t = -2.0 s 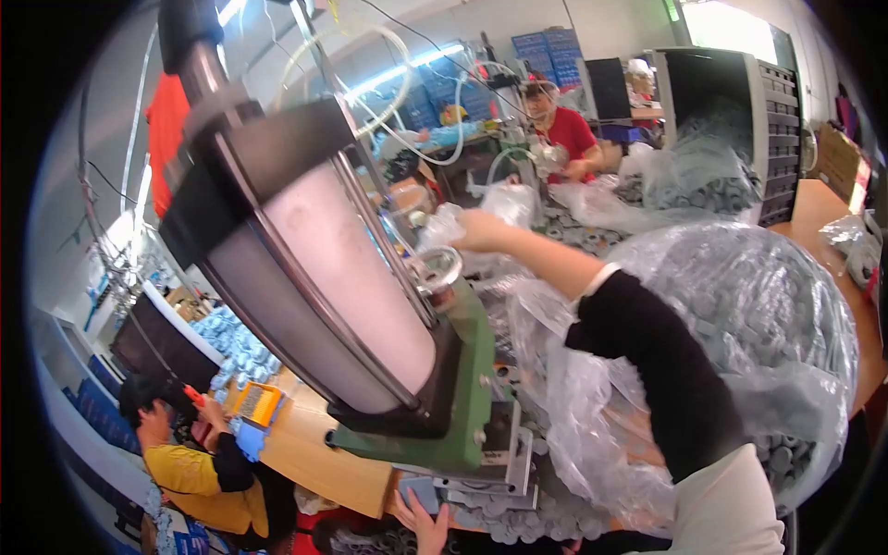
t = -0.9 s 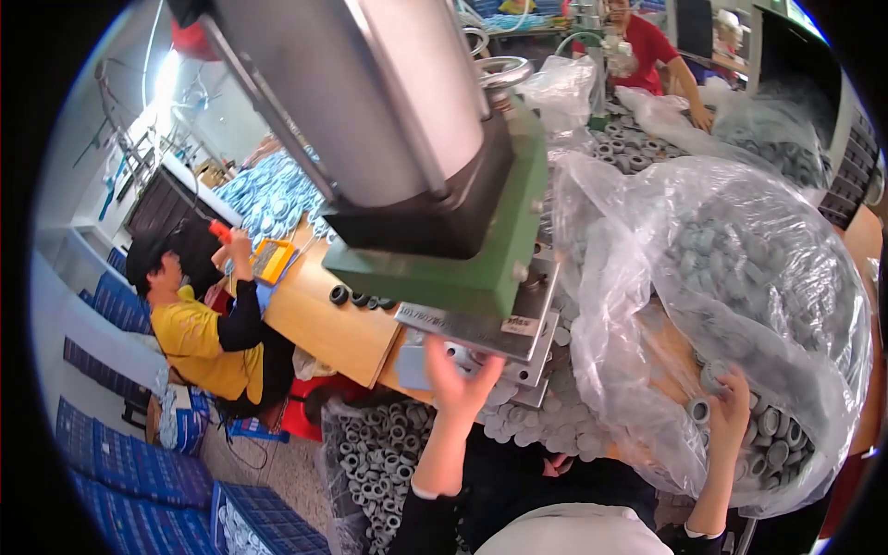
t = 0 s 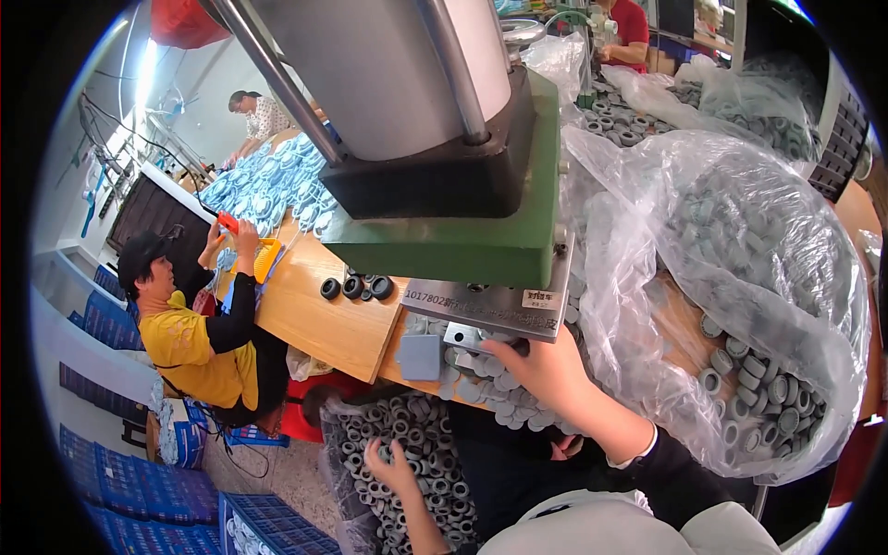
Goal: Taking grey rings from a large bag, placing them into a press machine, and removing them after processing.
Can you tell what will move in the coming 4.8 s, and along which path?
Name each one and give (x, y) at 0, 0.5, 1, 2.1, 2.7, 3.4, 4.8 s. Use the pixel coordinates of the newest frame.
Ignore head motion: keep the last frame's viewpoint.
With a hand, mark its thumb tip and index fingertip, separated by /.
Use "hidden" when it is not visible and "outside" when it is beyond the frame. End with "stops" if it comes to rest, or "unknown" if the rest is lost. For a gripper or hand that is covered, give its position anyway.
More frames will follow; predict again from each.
grey ring: hidden hidden (713, 364) (501, 336) (462, 373) (428, 402) hidden
grey ring: hidden hidden hidden (690, 313) (688, 322) (538, 353) (501, 336)
grey ring: hidden hidden hidden hidden hidden (683, 325) (613, 339)
left hand: (393, 444)/(375, 442) (424, 349)/(419, 336) (472, 352)/(438, 328) (428, 359)/(414, 339) (476, 358)/(444, 334) (448, 389)/(410, 382) (527, 318)/(491, 297)
right hand: (491, 349)/(499, 322) (645, 369)/(666, 337) (701, 373)/(717, 363) (528, 362)/(541, 319) (674, 335)/(695, 305) (515, 358)/(526, 322) (606, 369)/(622, 322)

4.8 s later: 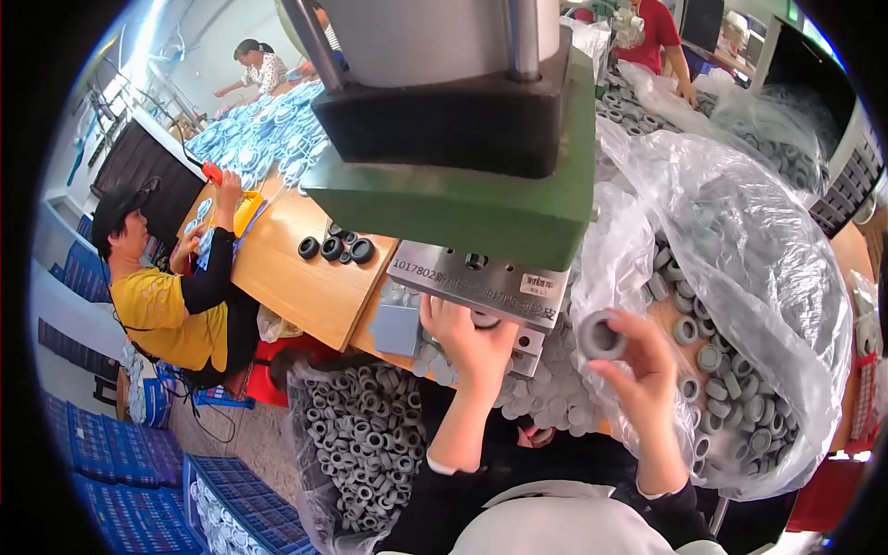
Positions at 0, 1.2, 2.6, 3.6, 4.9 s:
large clear plastic bag of grey rings: (728, 305) (729, 332) (750, 336) (735, 337) (722, 309)
left hand: (510, 303)/(474, 276) (376, 318)/(370, 302) (651, 321)/(678, 313) (648, 407)/(652, 401) (670, 396)/(687, 380)
right hand: (588, 366)/(610, 319) (773, 476)/(772, 478) (756, 454)/(777, 462) (706, 424)/(708, 412) (791, 433)/(831, 432)

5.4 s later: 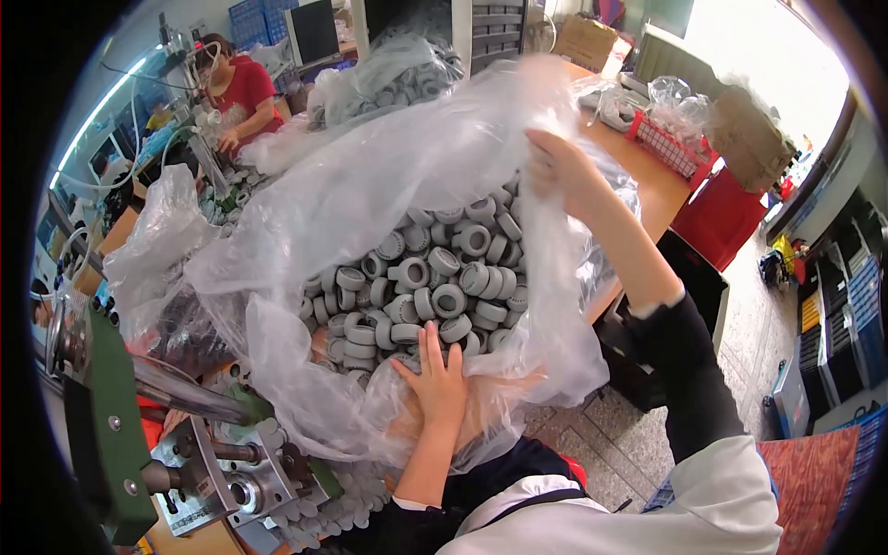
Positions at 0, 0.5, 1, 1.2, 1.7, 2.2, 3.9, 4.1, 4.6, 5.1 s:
large clear plastic bag of grey rings: (430, 264) (427, 242) (446, 262) (444, 262) (435, 253) (416, 256) (410, 276) (417, 280) (411, 286) (422, 281)
left hand: (453, 362)/(453, 350) (465, 369)/(457, 356) (463, 373)/(449, 353) (460, 373)/(445, 350) (451, 372)/(441, 361) (457, 383)/(449, 361) (494, 367)/(505, 350) (483, 378)/(494, 366) (460, 414)/(427, 365) (434, 403)/(418, 380)
right hand: (524, 135)/(520, 148) (327, 161)/(346, 168) (357, 136)/(372, 139) (453, 172)/(473, 154) (533, 368)/(588, 312) (541, 355)/(559, 314) (549, 326)/(556, 292) (592, 324)/(601, 298) (595, 256)/(630, 219) (311, 336)/(264, 257)

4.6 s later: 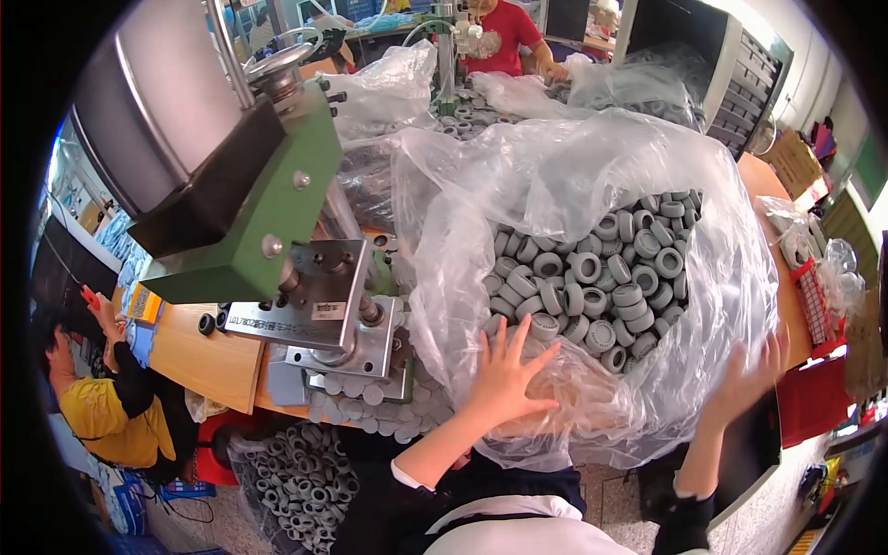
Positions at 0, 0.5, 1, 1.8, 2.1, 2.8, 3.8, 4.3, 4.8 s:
large clear plastic bag of grey rings: (590, 277) (595, 280) (624, 296) (653, 273) (640, 272) (599, 273) (588, 263) (586, 266) (588, 281)
left hand: (552, 405)/(560, 347) (534, 383)/(538, 356) (486, 322)/(490, 321) (494, 272)/(486, 251) (528, 305)/(508, 249) (567, 417)/(601, 394) (584, 407)/(616, 388) (583, 414)/(613, 389) (581, 406)/(614, 386)
right hand: (740, 345)/(775, 334) (506, 259)/(521, 171) (746, 407)/(749, 407) (716, 363)/(722, 367) (662, 380)/(676, 378) (721, 389)/(718, 381) (544, 196)/(546, 193) (583, 191)/(584, 173) (592, 237)/(578, 198)

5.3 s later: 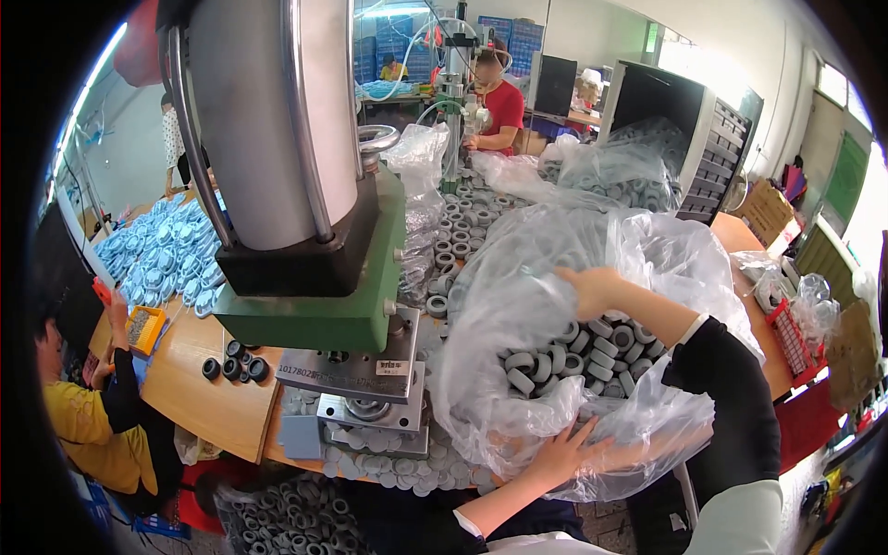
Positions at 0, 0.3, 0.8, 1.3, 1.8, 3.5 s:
large clear plastic bag of grey rings: (590, 340) (597, 337) (581, 325) (618, 349) (570, 338) (593, 343)
left hand: (584, 465)/(613, 436) (590, 463)/(617, 432) (583, 462)/(609, 433) (591, 445)/(617, 439) (578, 449)/(610, 442) (541, 477)/(556, 460)
right hand: (580, 306)/(565, 292) (608, 308)/(602, 292) (634, 168)/(619, 159) (649, 214)/(643, 198) (576, 189)/(566, 178) (591, 458)/(592, 458)

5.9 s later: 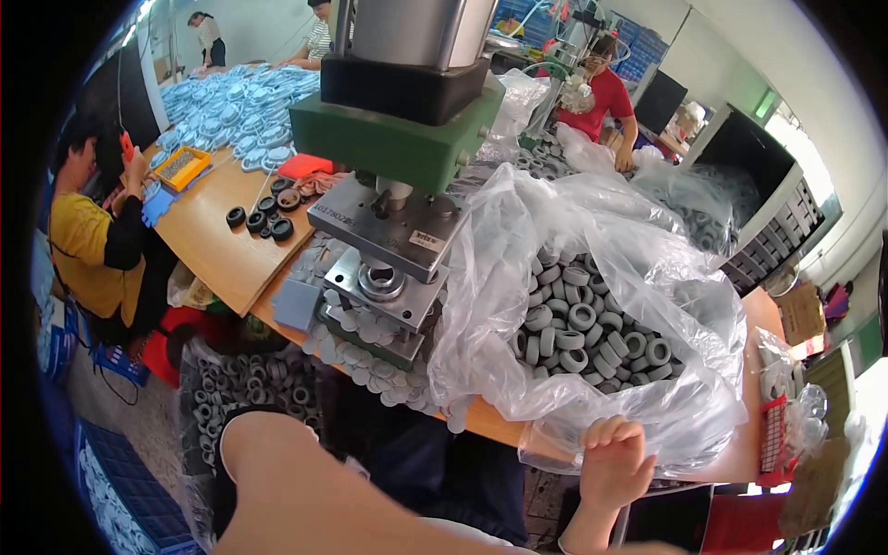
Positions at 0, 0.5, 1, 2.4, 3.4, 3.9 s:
grey ring: hidden hidden (559, 350) hidden (316, 338) hidden
grey ring: hidden hidden hidden (544, 316) (413, 308) (389, 282)
right hand: (662, 459)/(620, 439) (586, 377)/(586, 378) (554, 363)/(568, 337) (520, 341)/(549, 313) (399, 339)/(433, 293) (406, 321)/(436, 288)

